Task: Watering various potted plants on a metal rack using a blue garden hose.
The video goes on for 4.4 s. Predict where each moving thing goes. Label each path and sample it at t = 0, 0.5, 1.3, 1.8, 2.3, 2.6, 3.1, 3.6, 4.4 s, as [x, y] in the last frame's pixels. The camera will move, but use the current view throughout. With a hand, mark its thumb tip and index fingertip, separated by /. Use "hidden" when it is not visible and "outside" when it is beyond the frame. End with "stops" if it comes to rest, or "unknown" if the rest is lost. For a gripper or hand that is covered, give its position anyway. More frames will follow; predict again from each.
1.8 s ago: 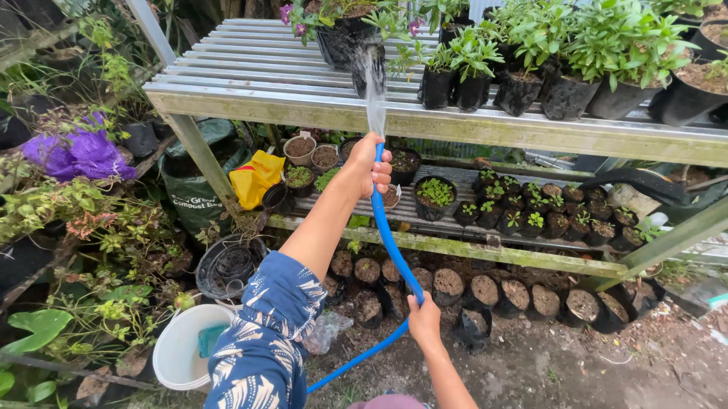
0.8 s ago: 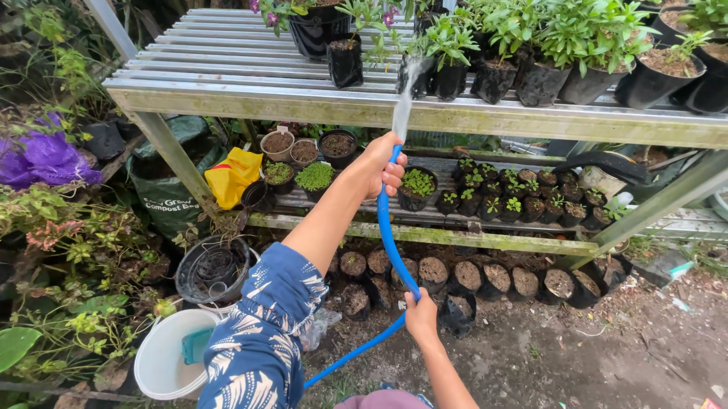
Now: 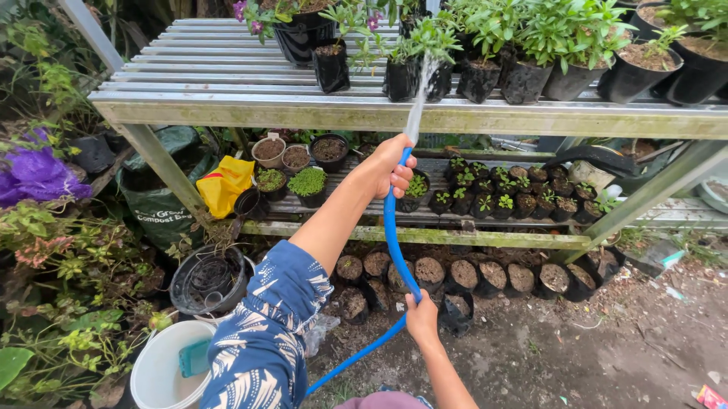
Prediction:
blue garden hose: [403, 270] [416, 271] [446, 274] [497, 266] [613, 284] [683, 288] [648, 189] [570, 289] [646, 287]
left hand: [413, 143]/[406, 162] [437, 151]/[429, 167] [480, 152]/[470, 169] [514, 131]/[507, 150] [646, 135]/[642, 155] outside [664, 97]/[668, 117] [613, 79]/[598, 101] [619, 101]/[597, 121]
right hand: [409, 294]/[412, 297] [422, 296]/[425, 300] [446, 298]/[450, 301] [483, 297]/[484, 300] [570, 311]/[565, 314] [632, 317]/[625, 321] [641, 239]/[632, 226] [658, 152]/[632, 142] outside

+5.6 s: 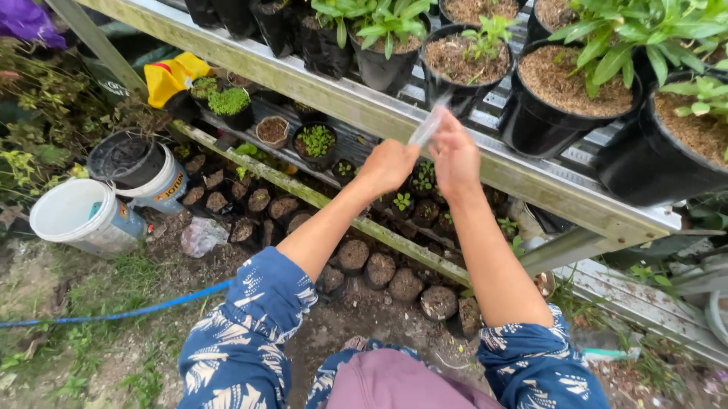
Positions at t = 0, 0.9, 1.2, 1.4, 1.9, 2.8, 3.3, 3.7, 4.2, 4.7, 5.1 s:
blue garden hose: [154, 308] [276, 329] [301, 333] [299, 344] [238, 366] [227, 362] [178, 373] [150, 383] [161, 386] [154, 389] [110, 367]
left hand: [412, 145]/[399, 164] [398, 222]/[407, 241] [444, 238]/[453, 256] [462, 252]/[472, 268] [430, 310]/[424, 329] [417, 325]/[411, 343] [336, 297]/[335, 318] [285, 287]/[288, 306] [292, 316]/[294, 335] [286, 314]/[289, 332] [224, 273]/[231, 293]
right hand: [444, 133]/[437, 108] [393, 299]/[401, 308] [467, 311]/[470, 322] [464, 337]/[464, 344] [463, 318]/[471, 290] [456, 306]/[477, 279] [417, 326]/[448, 308] [371, 325]/[399, 300] [370, 341]/[393, 312] [381, 341]/[407, 315] [310, 299]/[331, 269]

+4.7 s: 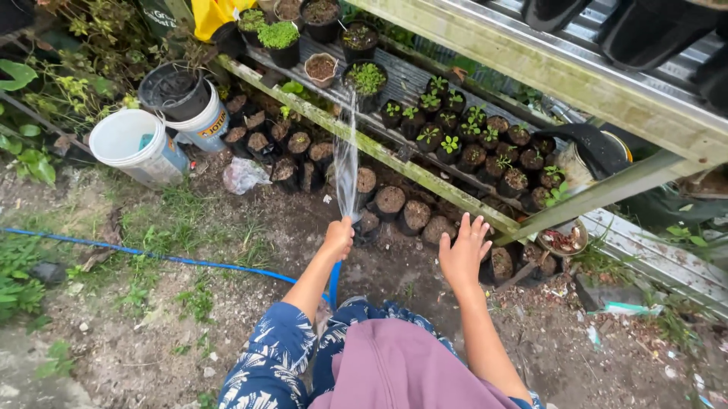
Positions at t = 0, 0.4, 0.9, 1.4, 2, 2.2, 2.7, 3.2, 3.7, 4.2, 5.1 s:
blue garden hose: [239, 268] [199, 249] [139, 231] [139, 223] [244, 161] [255, 164] [284, 156] [312, 116] [316, 105] [328, 112] [355, 124]
left hand: [349, 219]/[351, 235] [293, 180]/[298, 198] [266, 148]/[271, 162] [261, 131]/[262, 146] [290, 27]/[288, 51] [319, 29]/[314, 53] [340, 6]/[338, 27] outside outside outside outside/[412, 7]
right hand: [444, 236]/[470, 215] [382, 197]/[402, 172] [301, 165]/[316, 134] [285, 163]/[299, 134] [333, 156]/[356, 131] [346, 154]/[370, 129] [281, 138]/[298, 117] [303, 123]/[307, 130] [307, 108]/[310, 119] [318, 113]/[320, 125] [341, 127]/[340, 135]

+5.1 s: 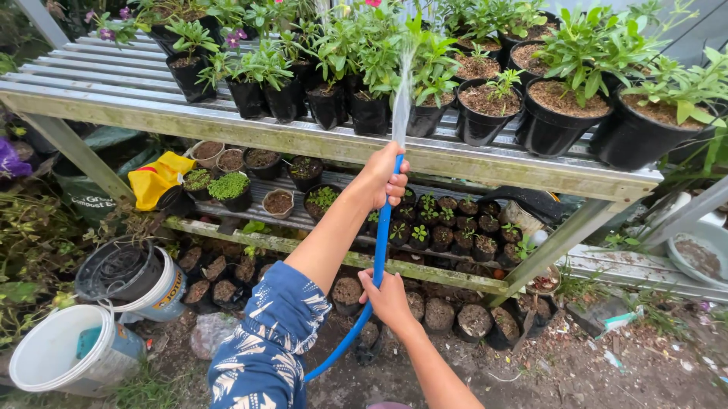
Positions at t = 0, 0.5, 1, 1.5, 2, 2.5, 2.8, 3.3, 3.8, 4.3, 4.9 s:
blue garden hose: [379, 270] [377, 259] [372, 254] [369, 251] [366, 251] [370, 250] [383, 251] [388, 255] [391, 253] [393, 253] [407, 255]
left hand: [403, 150]/[400, 167] [385, 125]/[386, 147] [385, 123]/[385, 144] [383, 119]/[383, 141] [382, 118]/[382, 141] [394, 120]/[392, 142] [430, 128]/[423, 150] [432, 126]/[427, 148] [433, 123]/[428, 146] [436, 124]/[432, 147] [476, 139]/[466, 159]
right hand: [361, 274]/[361, 281] [358, 261]/[359, 264] [353, 259]/[353, 264] [350, 256]/[350, 262] [347, 256]/[347, 260] [350, 256]/[350, 262] [362, 256]/[360, 261] [368, 257]/[366, 263] [370, 256]/[369, 260] [373, 256]/[371, 259] [384, 258]/[382, 263]

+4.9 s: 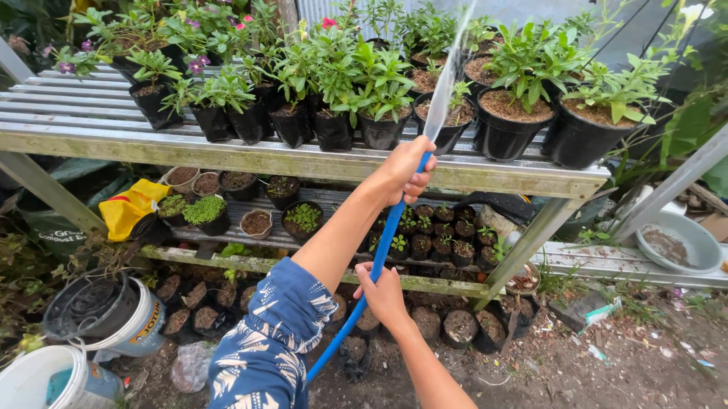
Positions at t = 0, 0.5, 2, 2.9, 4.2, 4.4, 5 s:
blue garden hose: [379, 261] [380, 260] [386, 257] [397, 261] [442, 276] stops
left hand: [432, 147]/[425, 166] [433, 144]/[427, 164] [439, 149]/[432, 168] [445, 164]/[439, 184] [516, 185]/[505, 203] stops
right hand: [359, 267]/[358, 272] [359, 265]/[358, 271] [365, 266]/[364, 271] [375, 273]/[387, 255] [419, 279]/[443, 262] stops

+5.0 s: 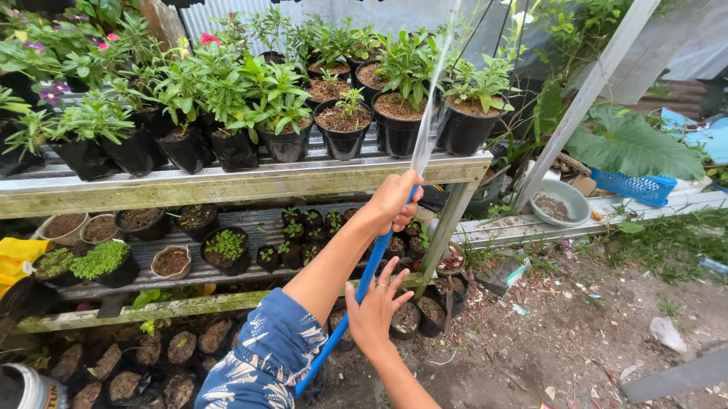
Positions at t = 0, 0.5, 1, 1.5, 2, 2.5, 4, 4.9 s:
blue garden hose: [365, 282] [363, 282] [363, 325] [394, 320] [457, 312] [467, 317] [382, 325] outside
left hand: [419, 179]/[413, 198] [414, 182]/[408, 201] [415, 237]/[408, 255] [434, 233]/[431, 252] [471, 242]/[474, 262] [483, 248]/[484, 268] [393, 232]/[398, 251] [386, 285]/[384, 293]
right hand: [348, 285]/[371, 262] [345, 288]/[366, 265] [343, 357]/[367, 292] [370, 356]/[392, 297] [418, 365]/[420, 303] [421, 362]/[417, 315] [391, 248]/[367, 245] [300, 284]/[298, 281]

